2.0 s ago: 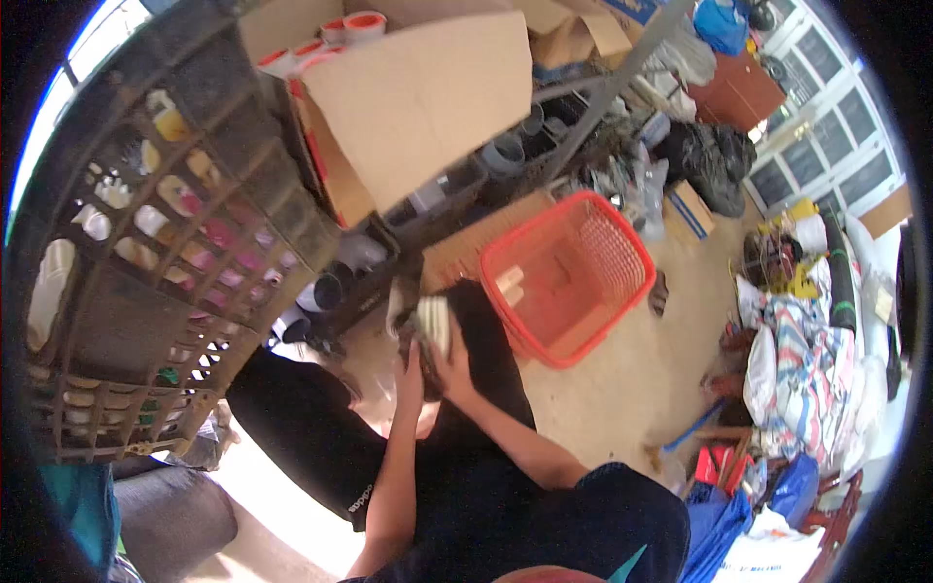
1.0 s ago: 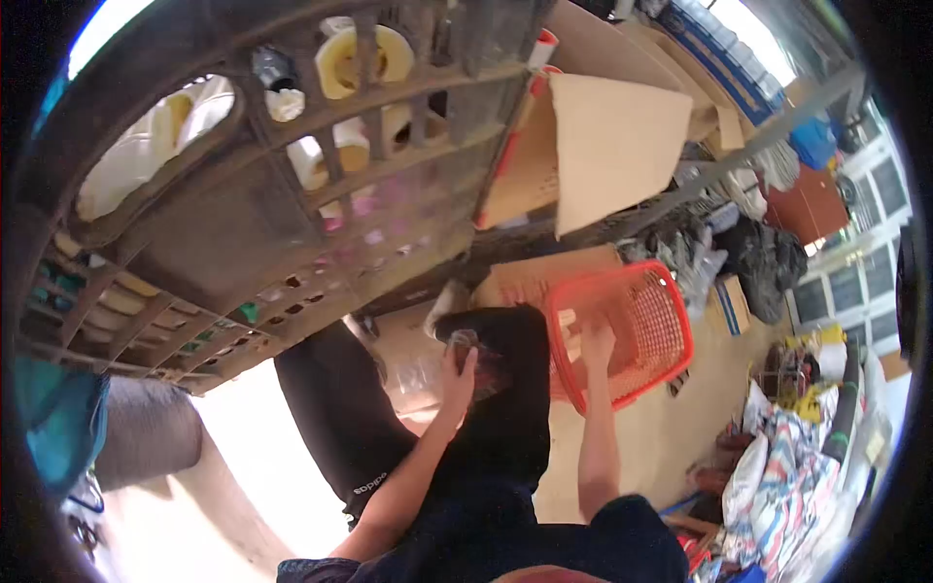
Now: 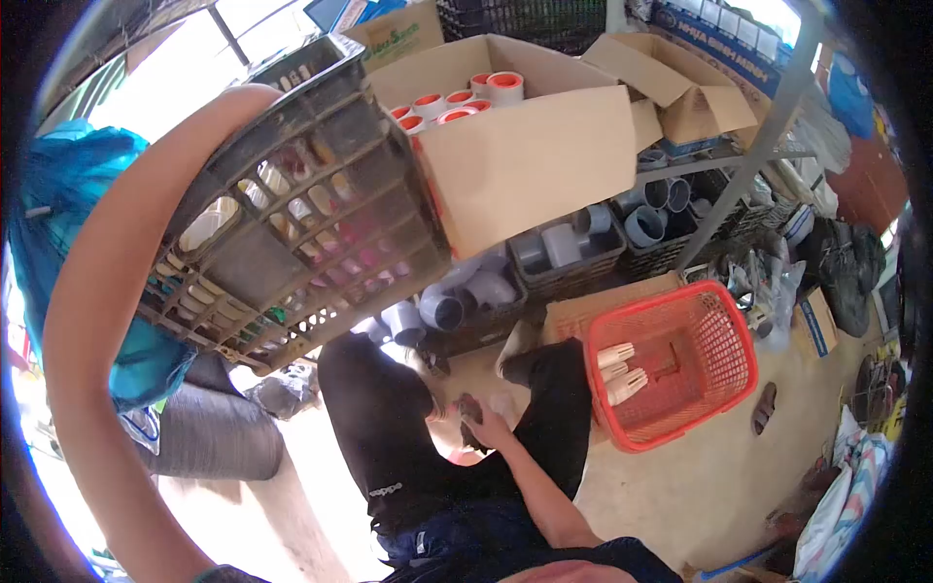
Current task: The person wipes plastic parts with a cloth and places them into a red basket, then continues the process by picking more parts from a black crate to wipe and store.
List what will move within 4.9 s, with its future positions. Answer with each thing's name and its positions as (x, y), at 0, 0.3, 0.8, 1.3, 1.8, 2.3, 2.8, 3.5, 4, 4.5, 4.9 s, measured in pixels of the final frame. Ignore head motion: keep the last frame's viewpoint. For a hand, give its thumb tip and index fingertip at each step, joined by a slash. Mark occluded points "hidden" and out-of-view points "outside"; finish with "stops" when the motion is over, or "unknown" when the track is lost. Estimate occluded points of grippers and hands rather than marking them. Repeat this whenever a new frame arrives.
dark patterned cloth: (469, 418) (472, 415) (498, 384) (529, 370) (506, 376) (514, 367) (496, 384) (485, 375) (482, 369) (477, 376) (466, 375)
cream slotted plastic part: hidden hidden (260, 272) (505, 370) (494, 369) (535, 395) (520, 405) (505, 409) (504, 385) (502, 381) (491, 389)
left hand: (292, 105)/(299, 101) (275, 77)/(265, 78) (288, 336)/(269, 306) (490, 397)/(485, 418) (495, 396)/(501, 405) (509, 426)/(508, 398) (488, 382)/(491, 377) (502, 387)/(495, 386) (494, 382)/(488, 379) (497, 387)/(493, 384) (484, 379)/(483, 382)
right hand: (463, 419)/(474, 396) (464, 412)/(475, 393) (502, 389)/(509, 377) (516, 392)/(528, 369) (503, 373)/(513, 353) (558, 378)/(541, 374) (529, 388)/(520, 388) (528, 380)/(516, 376) (507, 386)/(499, 385) (507, 386)/(510, 377) (493, 394)/(500, 380)

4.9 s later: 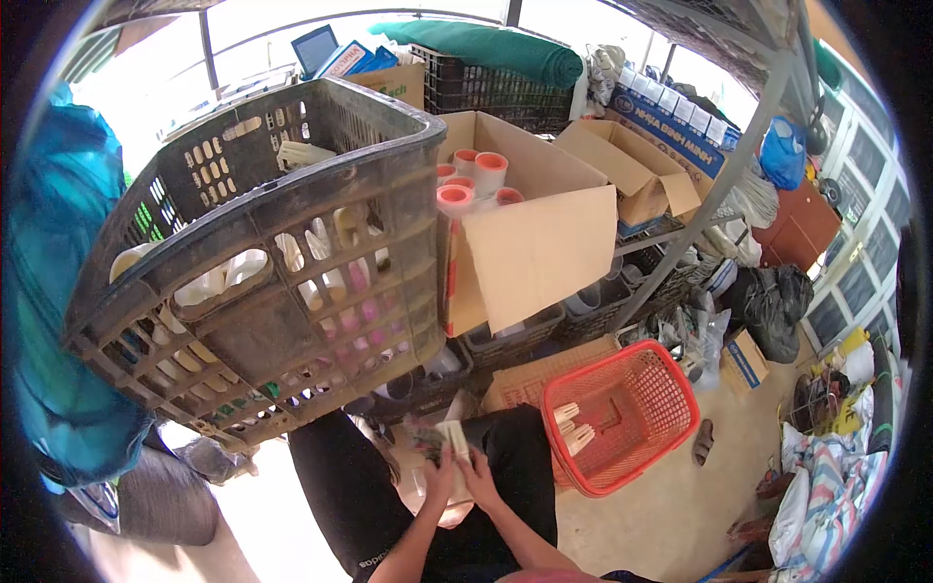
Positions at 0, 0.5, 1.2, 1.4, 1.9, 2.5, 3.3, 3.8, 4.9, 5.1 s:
dark patterned cloth: (429, 443) (446, 436) (481, 444) (472, 448) (469, 441) (444, 469) (455, 472) (458, 456) (487, 454) (481, 426)
cream slotted plastic part: (455, 455) (469, 441) (615, 432) (599, 450) (595, 453) stops
cream slotted plastic part: hidden hidden hidden hidden hidden hidden hidden (324, 329) (466, 473) (474, 470)
left hand: (449, 446)/(445, 449) (463, 450)/(452, 446) (460, 456)/(443, 443) (455, 457)/(435, 445) (468, 456)/(461, 447) (156, 152)/(157, 163) (215, 239)/(216, 187) unknown
right hand: (459, 459)/(463, 445) (471, 447)/(479, 429) (615, 417)/(619, 431) (589, 435)/(604, 435) (573, 407)/(576, 402) (440, 465)/(443, 461) (450, 462)/(450, 462) (462, 452)/(460, 446) (488, 461)/(478, 455) (477, 461)/(470, 458)

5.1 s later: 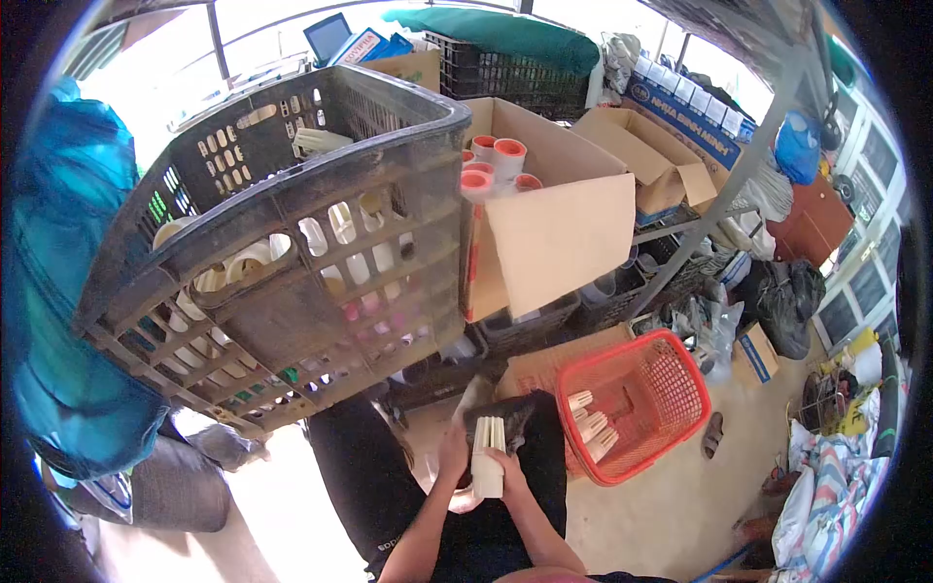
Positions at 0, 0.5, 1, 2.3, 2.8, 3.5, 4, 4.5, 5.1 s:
dark patterned cloth: (496, 412) (502, 413) (480, 419) (481, 430) (478, 435) (481, 435) (459, 469) (435, 474) (444, 468)
cream slotted plastic part: (488, 456) (480, 442) (501, 436) (622, 406) (614, 436) (592, 411) stops
left hand: (466, 423)/(465, 421) (460, 426)/(483, 428) (491, 436)/(498, 434) (473, 435)/(472, 427) (471, 433)/(470, 429) (478, 440)/(476, 434) (450, 490)/(459, 473) (353, 144)/(342, 130) (382, 151)/(373, 125)
right hand: (492, 447)/(485, 444) (475, 430)/(498, 410) (508, 426)/(490, 421) (624, 394)/(616, 410) (622, 416)/(625, 413) (590, 411)/(601, 409) (461, 454)/(455, 446) (447, 458)/(441, 458) (453, 454)/(450, 452)

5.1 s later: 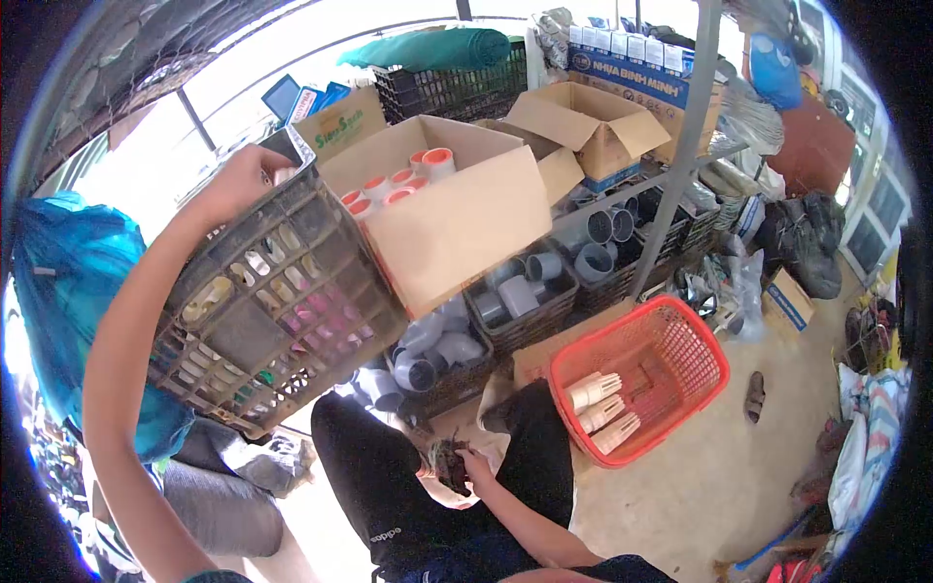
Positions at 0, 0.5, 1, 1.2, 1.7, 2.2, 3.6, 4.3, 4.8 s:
dark patterned cloth: (450, 465) (459, 452) (492, 430) (490, 431) (493, 431) (496, 434) (470, 477) (469, 478) (485, 461)
cream slotted plastic part: hidden (360, 355) (472, 453) (467, 447) (470, 454) (475, 454) (459, 439) (468, 443) (479, 433)
left hand: (293, 200)/(291, 180) (303, 331)/(279, 278) (471, 430)/(469, 421) (464, 425)/(463, 420) (477, 422)/(479, 432) (466, 418)/(468, 424) (444, 409)/(456, 420) (457, 411)/(470, 427) (465, 427)/(488, 427)
right hand: (456, 450)/(457, 449) (478, 438)/(473, 431) (494, 433)/(481, 430) (487, 436)/(483, 431) (480, 439)/(493, 425) (483, 436)/(485, 431) (476, 445)/(467, 444) (483, 442)/(473, 441) (480, 440)/(491, 427)

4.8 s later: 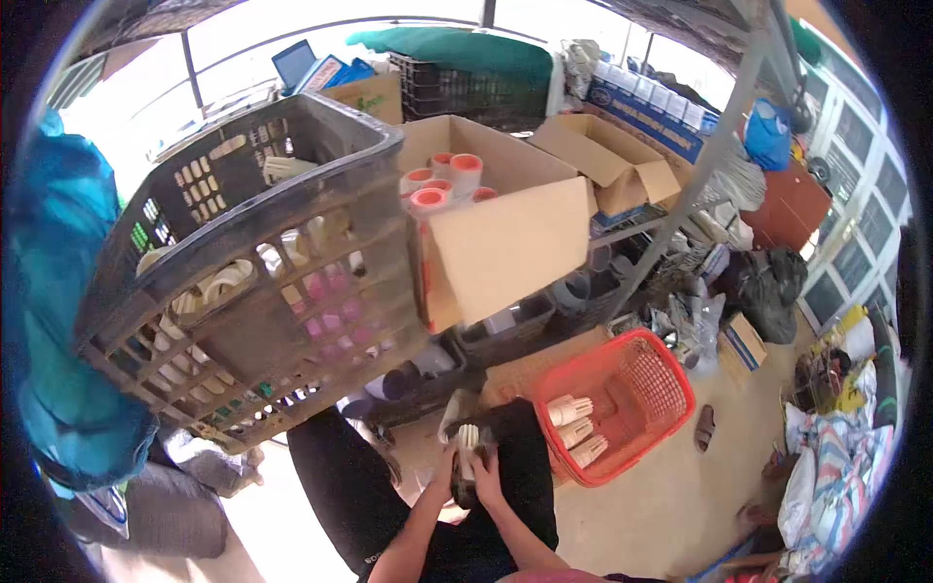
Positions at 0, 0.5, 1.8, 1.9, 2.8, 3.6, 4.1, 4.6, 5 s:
dark patterned cloth: (469, 478) (463, 469) (473, 460) (480, 457) (430, 501) (435, 487) (449, 471) (499, 463) (513, 425)
cream slotted plastic part: (466, 450) (474, 443) (605, 406) (594, 425) (577, 432) stops
cream slotted plastic part: hidden hidden hidden hidden hidden hidden outside (485, 444) (475, 446)
left hand: (450, 442)/(471, 443) (468, 448)/(462, 439) (463, 440)/(459, 448) (467, 439)/(462, 449) (433, 468)/(432, 435) (261, 187)/(261, 191) (194, 42)/outside (451, 486)/(446, 469) (458, 479)/(456, 482)
right hand: (466, 457)/(475, 443) (478, 435)/(479, 430) (614, 384)/(621, 390) (607, 397)/(612, 407) (433, 471)/(427, 477) (448, 457)/(438, 461) (467, 448)/(455, 446) (509, 449)/(491, 442) (504, 422)/(496, 418)

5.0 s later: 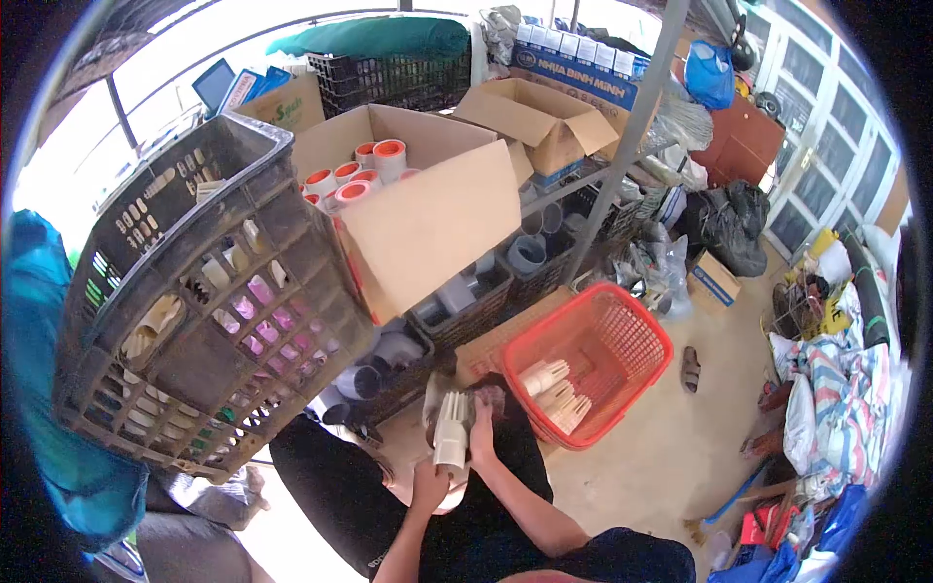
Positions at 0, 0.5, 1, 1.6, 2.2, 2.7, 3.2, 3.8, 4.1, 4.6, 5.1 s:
dark patterned cloth: (487, 402) (441, 406) (442, 424) (434, 433) (435, 423) (483, 449) (461, 460) (458, 432) (436, 465) (429, 458) (425, 459)
cream slotted plastic part: (452, 430) (469, 441) (441, 465) (454, 448) (461, 440) (574, 377) (584, 400) (563, 366) stops
left hand: (445, 465)/(444, 469) (476, 481)/(486, 477) (411, 439)/(429, 432) (442, 446)/(441, 443) (447, 448)/(445, 441) (468, 459)/(466, 457) (443, 451)/(442, 450) (464, 453)/(444, 420) (397, 409)/(394, 375) (243, 116)/(237, 128) (191, 186)/(205, 210)
right hand: (477, 401)/(469, 398) (481, 405)/(465, 407) (434, 432)/(434, 423) (454, 445)/(457, 431) (454, 440)/(447, 438) (578, 368)/(589, 363) (575, 390)/(579, 393) (478, 409)/(475, 396) (436, 446)/(425, 446) stops

